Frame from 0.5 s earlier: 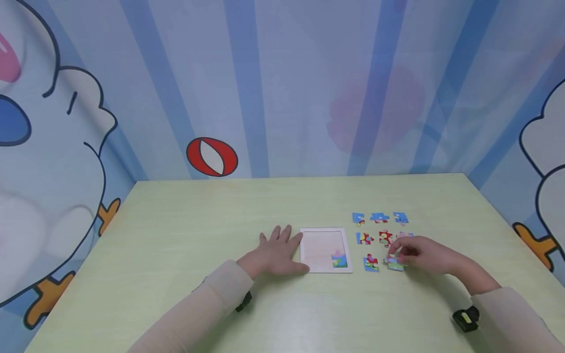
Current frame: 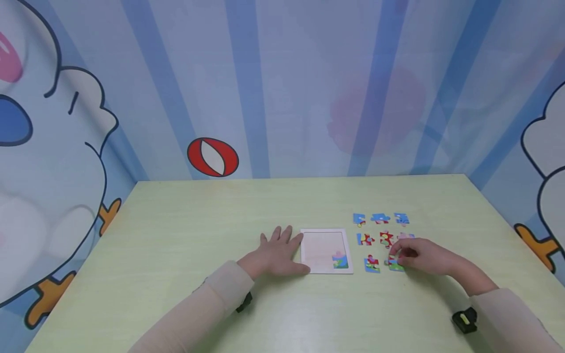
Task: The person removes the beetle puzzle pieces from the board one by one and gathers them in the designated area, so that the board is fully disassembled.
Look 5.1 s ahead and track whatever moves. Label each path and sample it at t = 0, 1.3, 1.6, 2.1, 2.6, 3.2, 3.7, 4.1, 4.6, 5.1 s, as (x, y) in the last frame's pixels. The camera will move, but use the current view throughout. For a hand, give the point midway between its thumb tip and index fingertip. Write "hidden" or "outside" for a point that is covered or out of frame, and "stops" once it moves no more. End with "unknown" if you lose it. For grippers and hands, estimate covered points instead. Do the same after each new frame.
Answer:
pink, blue and green corner puzzle piece: (340, 262) (340, 262) (340, 262) (340, 262) (340, 262) (340, 261) (339, 260) (341, 261) (350, 257) (390, 254)
right hand: (384, 253) (368, 241) (353, 242) (335, 248) (332, 254) (332, 257) (333, 256) (334, 251) (345, 247) (379, 247)

